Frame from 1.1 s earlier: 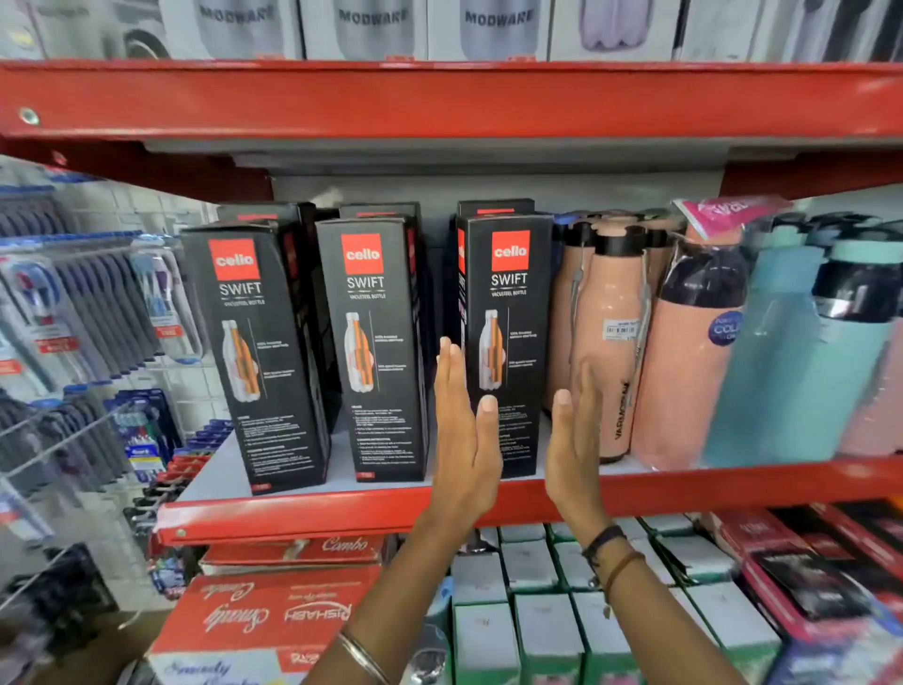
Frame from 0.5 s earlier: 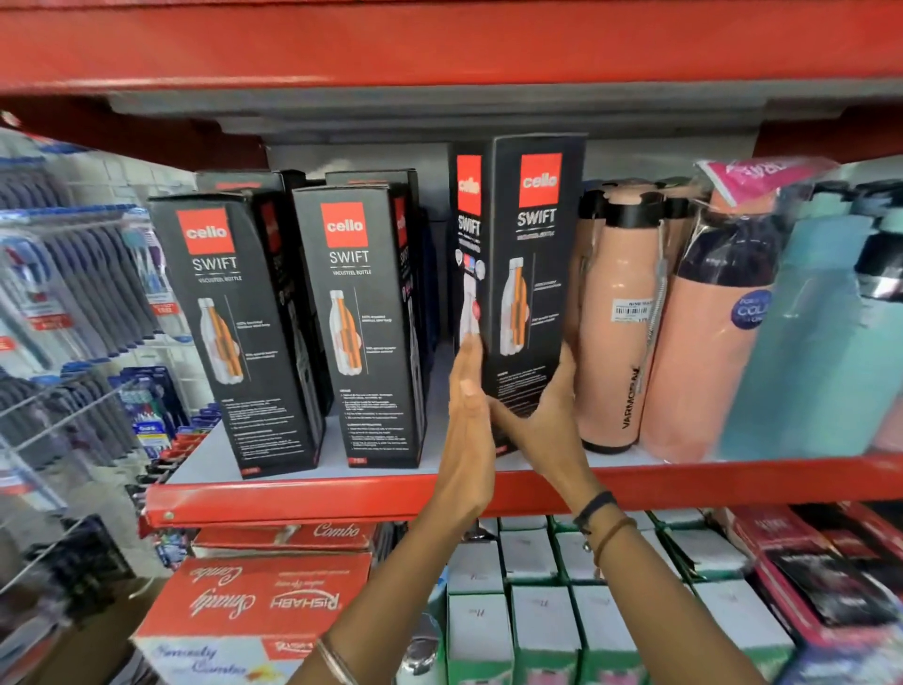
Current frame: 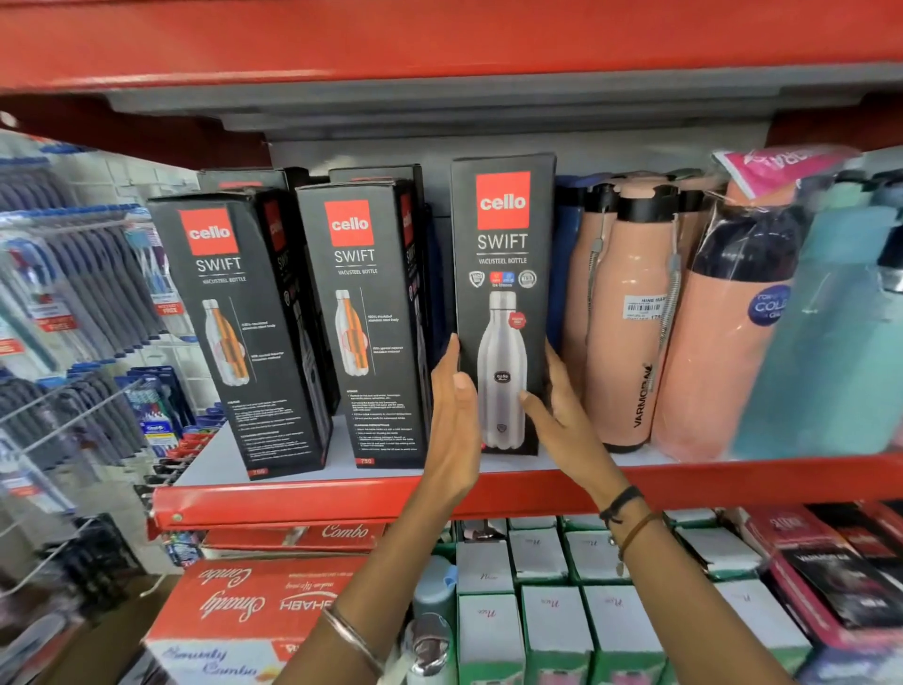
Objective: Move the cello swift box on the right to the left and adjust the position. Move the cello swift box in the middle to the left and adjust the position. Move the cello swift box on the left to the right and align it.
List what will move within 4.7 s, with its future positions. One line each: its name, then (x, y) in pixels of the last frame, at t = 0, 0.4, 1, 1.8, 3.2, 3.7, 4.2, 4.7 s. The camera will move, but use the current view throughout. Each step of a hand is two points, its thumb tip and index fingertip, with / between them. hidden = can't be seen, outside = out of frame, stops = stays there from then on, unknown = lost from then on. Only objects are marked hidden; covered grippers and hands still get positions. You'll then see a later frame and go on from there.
black Cello Swift bottle box: (241, 335) (241, 335) (241, 335) (241, 335) (216, 302) (241, 330) (216, 339) (215, 340)
left hand: (472, 372)/(457, 332) (463, 403)/(450, 355) (300, 386)/(338, 359) (306, 387)/(339, 352) (98, 376)/(178, 341) (145, 403)/(205, 366) (93, 435)/(179, 378) (111, 461)/(176, 395)
right hand: (520, 393)/(542, 339) (526, 400)/(556, 357) (376, 415)/(421, 369) (390, 404)/(422, 351) (239, 406)/(296, 341) (277, 418)/(307, 374) (300, 423)/(291, 406) (340, 436)/(330, 416)

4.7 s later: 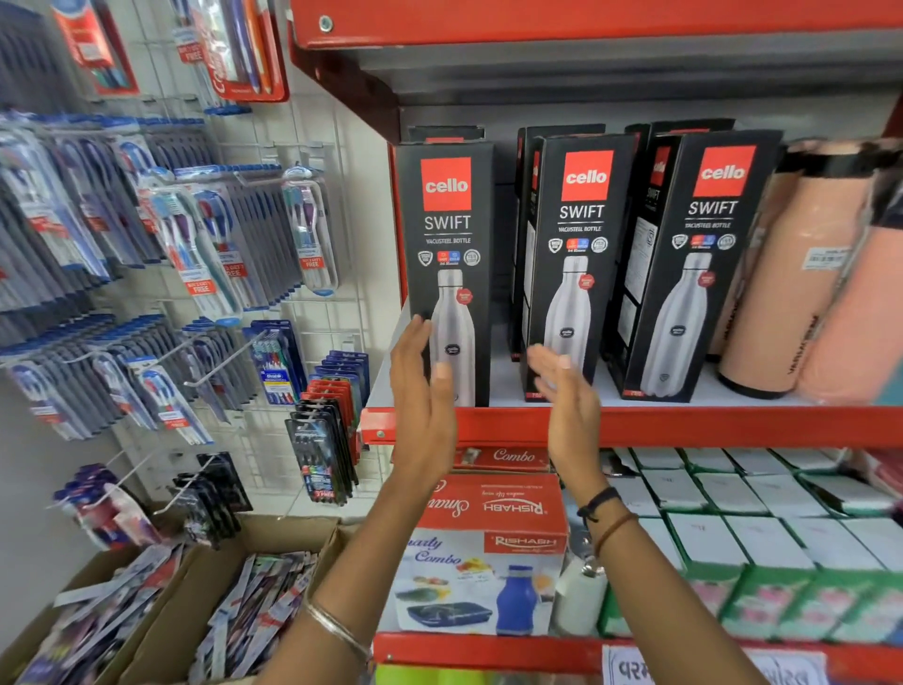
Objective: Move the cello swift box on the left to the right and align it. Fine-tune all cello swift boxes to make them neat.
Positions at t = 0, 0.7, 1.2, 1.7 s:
left hand: (443, 356)/(434, 318) (551, 331)/(540, 300) (579, 350)/(556, 311) (647, 313)/(629, 301)
right hand: (562, 360)/(533, 347) (648, 334)/(605, 328) (701, 345)/(650, 332) (773, 318)/(725, 312)

